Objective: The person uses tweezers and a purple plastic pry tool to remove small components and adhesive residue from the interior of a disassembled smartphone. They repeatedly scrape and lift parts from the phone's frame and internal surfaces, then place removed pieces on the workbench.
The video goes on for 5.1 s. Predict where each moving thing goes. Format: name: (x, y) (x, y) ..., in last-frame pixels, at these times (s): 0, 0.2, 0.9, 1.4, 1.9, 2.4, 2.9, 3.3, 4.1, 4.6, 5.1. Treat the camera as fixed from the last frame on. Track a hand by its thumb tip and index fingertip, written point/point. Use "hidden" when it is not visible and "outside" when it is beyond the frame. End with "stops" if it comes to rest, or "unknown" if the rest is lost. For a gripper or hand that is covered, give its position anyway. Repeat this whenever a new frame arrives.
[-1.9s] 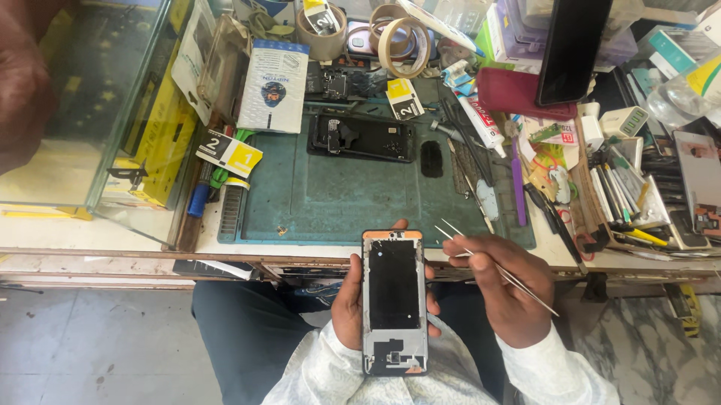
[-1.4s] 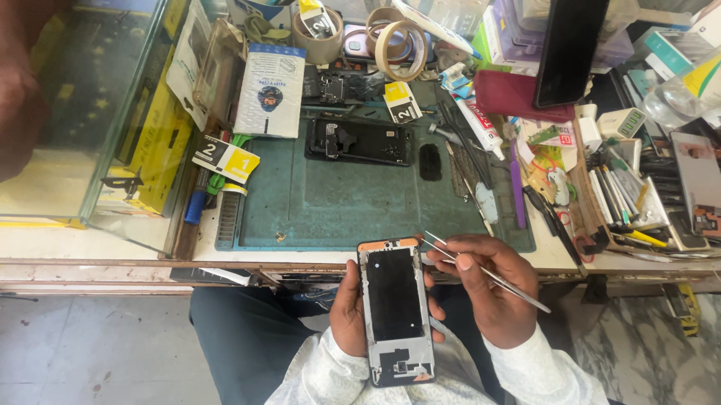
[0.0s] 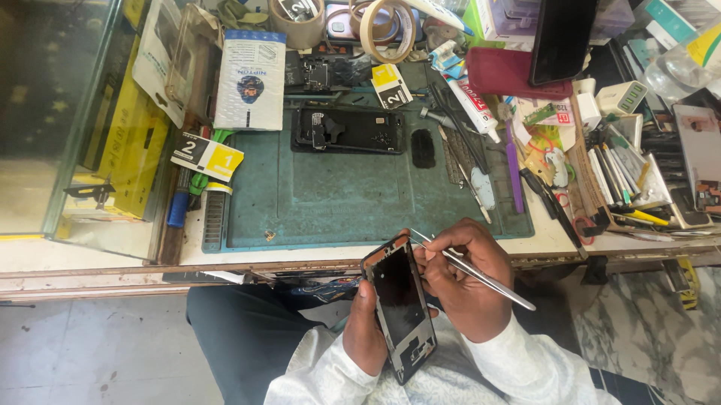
phone frame with orange end and black panel: (400, 307) (402, 308) (394, 300) (379, 290) (374, 290) (395, 313) (405, 326) (403, 324) (407, 335) (411, 322) (405, 330)
silver metal tweezers: (473, 270) (480, 274) (472, 312) (478, 329) (503, 319) (476, 350) (419, 379) (413, 372) (461, 320) (418, 363) (431, 382)
left hand: (359, 280)/(399, 239) (360, 284)/(400, 241) (348, 279)/(397, 238) (317, 269)/(368, 222) (308, 258)/(376, 224) (364, 257)/(410, 223) (397, 274)/(441, 274) (396, 280)/(437, 278) (396, 272)/(451, 307) (402, 273)/(439, 270) (411, 279)/(453, 288)
right hand: (432, 256)/(435, 248) (434, 261)/(440, 253) (432, 291)/(446, 276) (438, 307)/(450, 293) (457, 301)/(466, 284) (429, 344)/(429, 321) (383, 386)/(379, 365) (374, 377)/(374, 360) (423, 316)/(423, 298) (383, 374)/(379, 355) outside/(396, 392)

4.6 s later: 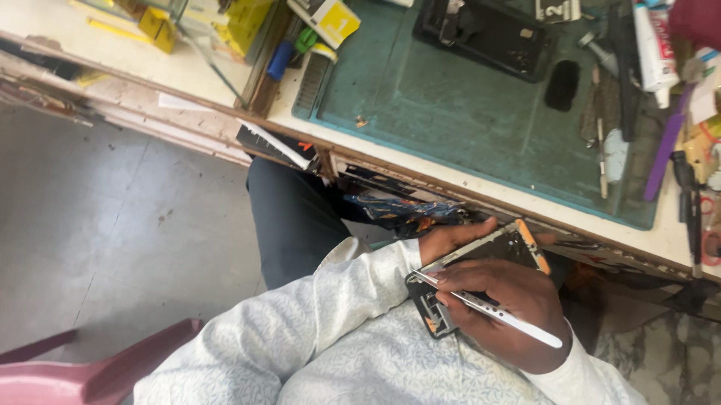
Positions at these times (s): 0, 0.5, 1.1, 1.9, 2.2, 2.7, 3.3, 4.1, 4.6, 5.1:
phone frame with orange end and black panel: (479, 270) (471, 274) (473, 294) (579, 235) (603, 248) (453, 175) (451, 182) (490, 281) (455, 271) (442, 271)
silver metal tweezers: (488, 309) (494, 332) (482, 303) (673, 313) (715, 304) (603, 269) (558, 225) (612, 213) (657, 203) (571, 249)
left hand: (491, 218)/(533, 230) (503, 227)/(544, 254) (497, 243)/(526, 281) (559, 108)/(672, 137) (561, 129)/(673, 150) (399, 134)/(433, 77) (441, 169)/(420, 84) (410, 182)/(500, 217) (421, 205)/(503, 255) (407, 197)/(492, 254)
right hand: (444, 304)/(448, 286) (452, 346)/(452, 326) (441, 313)/(438, 296) (667, 298)/(644, 297) (661, 296)/(640, 286) (564, 264)/(577, 250) (531, 230)/(511, 250) (549, 236)/(545, 252) (645, 198)/(582, 201) (535, 239)/(533, 225)

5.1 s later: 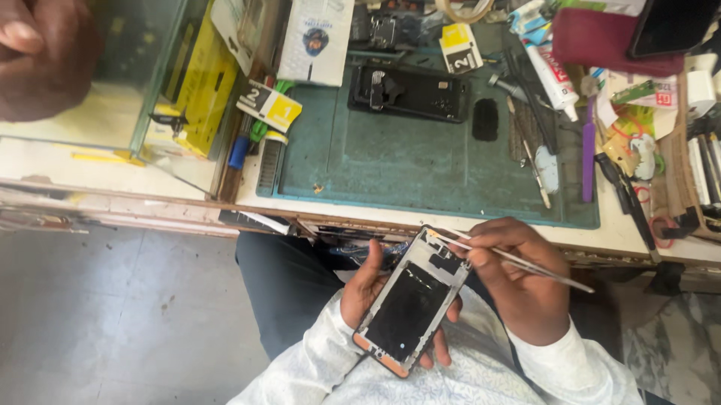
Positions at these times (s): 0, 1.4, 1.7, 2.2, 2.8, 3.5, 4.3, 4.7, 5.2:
phone frame with orange end and black panel: (413, 300) (421, 296) (417, 308) (423, 307) (419, 306) (421, 311) (419, 313) (432, 314) (450, 202)
silver metal tweezers: (510, 259) (435, 325) (460, 306) (507, 258) (510, 284) (491, 303) (498, 300) (527, 277) (555, 196)
left hand: (369, 239)/(454, 275) (403, 250)/(447, 275) (405, 252)/(449, 321) (412, 253)/(463, 277) (408, 251)/(464, 288) (412, 258)/(456, 313) (407, 257)/(461, 296) (427, 258)/(455, 330) (358, 213)/(404, 208)
right hand: (478, 257)/(476, 243) (397, 325)/(400, 312) (421, 304)/(426, 290) (471, 250)/(474, 235) (464, 282)/(470, 261) (449, 296)/(462, 284) (456, 294)/(466, 281) (478, 271)/(472, 247) (512, 190)/(514, 180)

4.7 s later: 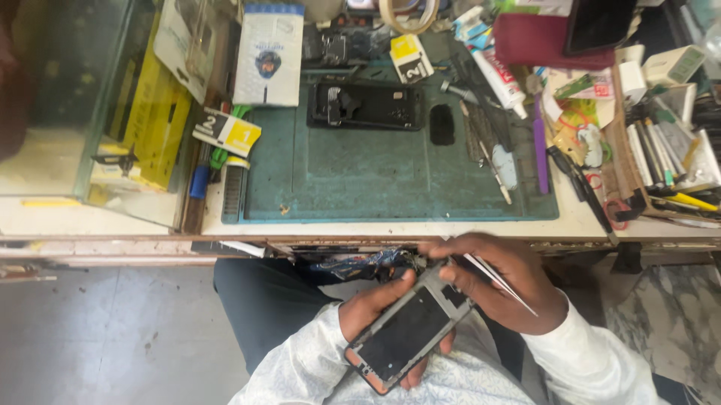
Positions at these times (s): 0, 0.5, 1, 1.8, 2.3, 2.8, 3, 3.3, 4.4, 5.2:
phone frame with orange end and black panel: (412, 325) (422, 212) (400, 184) (398, 176) (400, 177) (393, 179) (395, 178) (392, 182) (392, 181) (398, 187)
silver metal tweezers: (499, 281) (521, 199) (480, 181) (490, 161) (475, 200) (479, 171) (448, 186) (443, 188) (428, 178) (443, 181)
left hand: (405, 269)/(437, 339) (329, 232)/(379, 221) (387, 256)/(386, 215) (405, 208)/(346, 133) (414, 225)/(350, 132) (416, 220)/(357, 135) (418, 244)/(386, 159) (409, 243)/(405, 183) (411, 238)/(412, 182) (411, 244)/(415, 189)
right hand: (453, 278)/(445, 256) (481, 196)/(482, 186) (446, 180)/(449, 173) (471, 179)/(465, 155) (434, 242)/(448, 178) (482, 183)/(481, 135) (463, 197)/(453, 174) (461, 198)/(451, 182) (449, 194)/(435, 180) (459, 189)/(451, 172)

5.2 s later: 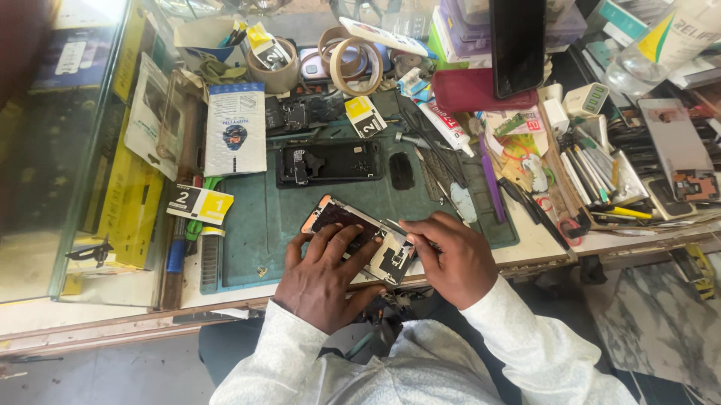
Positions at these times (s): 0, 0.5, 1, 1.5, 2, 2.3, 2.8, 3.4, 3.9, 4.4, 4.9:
silver metal tweezers: (399, 228) (392, 232) (388, 227) (388, 228) (391, 229) (389, 227) (385, 226) (388, 231) (400, 229) (418, 333) (421, 270)
left hand: (381, 293)/(375, 239) (382, 293)/(374, 234) (380, 288)/(376, 230) (381, 292)/(377, 234) (381, 291)/(377, 234) (381, 290)/(377, 232) (381, 291)/(377, 235) (382, 294)/(378, 237) (396, 297)/(375, 238) (381, 339)/(380, 334) (371, 373)/(347, 362)
right hand: (415, 233)/(405, 219) (413, 243)/(401, 231) (409, 239)/(398, 228) (408, 234)/(399, 231) (412, 237)/(401, 227) (411, 239)/(402, 232) (407, 238)/(395, 229) (409, 242)/(400, 234) (412, 236)/(402, 223) (419, 342)/(405, 327) (434, 282)/(416, 258)

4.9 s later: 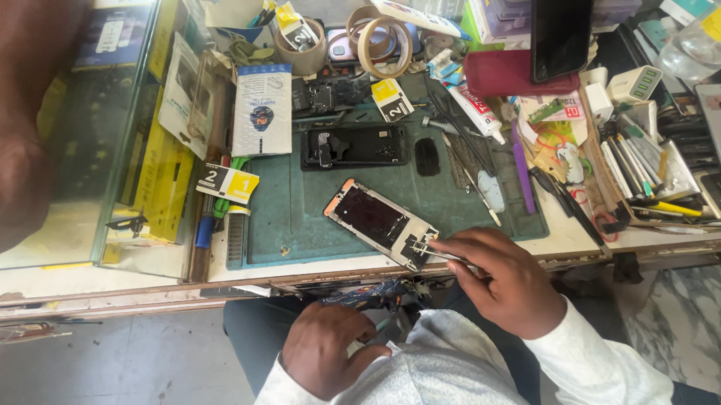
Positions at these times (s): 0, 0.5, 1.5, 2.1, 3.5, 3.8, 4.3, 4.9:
silver metal tweezers: (442, 254) (399, 206) (370, 191) (366, 188) (365, 188) (374, 194) (377, 197) (370, 192)
left hand: (387, 352)/(363, 340) (389, 277)/(362, 241) (383, 240)/(348, 198) (384, 241)/(353, 200) (382, 241)/(353, 199) (381, 243)/(351, 201) stops
right hand: (454, 267)/(436, 242) (419, 220)/(405, 201) (396, 208)/(377, 189) (393, 207)/(379, 194) (390, 206)/(377, 194) (392, 205)/(379, 191) (400, 211)/(386, 199) (397, 208)/(383, 197)

